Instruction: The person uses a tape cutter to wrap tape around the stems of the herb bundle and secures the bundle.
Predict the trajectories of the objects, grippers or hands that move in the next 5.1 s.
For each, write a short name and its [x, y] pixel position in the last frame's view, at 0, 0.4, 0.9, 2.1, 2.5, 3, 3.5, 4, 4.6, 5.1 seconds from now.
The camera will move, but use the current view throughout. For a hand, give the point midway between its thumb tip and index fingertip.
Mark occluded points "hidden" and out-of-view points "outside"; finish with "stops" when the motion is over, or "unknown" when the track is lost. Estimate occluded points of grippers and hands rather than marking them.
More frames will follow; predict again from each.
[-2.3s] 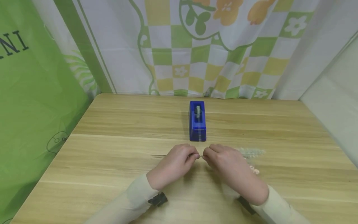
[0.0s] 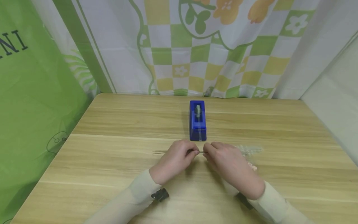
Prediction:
herb bundle with pale green and pink flower spikes: [208, 152] [208, 151] [207, 150] [207, 149] [207, 149] [208, 148] [206, 146] [207, 145] stops
left hand: [201, 153] [200, 152] [200, 151] [200, 149] [200, 148] [200, 148] [201, 147] stops
right hand: [209, 154] [206, 152] [207, 151] [208, 150] [207, 150] [207, 149] [207, 148] [207, 147] stops

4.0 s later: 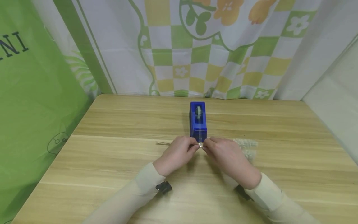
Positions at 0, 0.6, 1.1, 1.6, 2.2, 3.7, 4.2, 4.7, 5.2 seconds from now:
herb bundle with pale green and pink flower spikes: [208, 146] [207, 145] [208, 144] [208, 143] [208, 142] [208, 139] stops
left hand: [201, 147] [201, 146] [201, 146] [201, 144] [201, 142] [201, 140] [201, 139] [198, 128] [199, 127]
right hand: [208, 148] [207, 147] [207, 146] [208, 144] [208, 144] [204, 138] stops

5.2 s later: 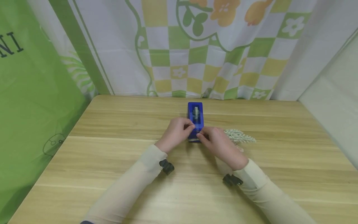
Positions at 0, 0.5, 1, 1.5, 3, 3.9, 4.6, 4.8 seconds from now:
left hand: [197, 128] [197, 128] [197, 128] [198, 128] [199, 138] [198, 137] [198, 139] [197, 140]

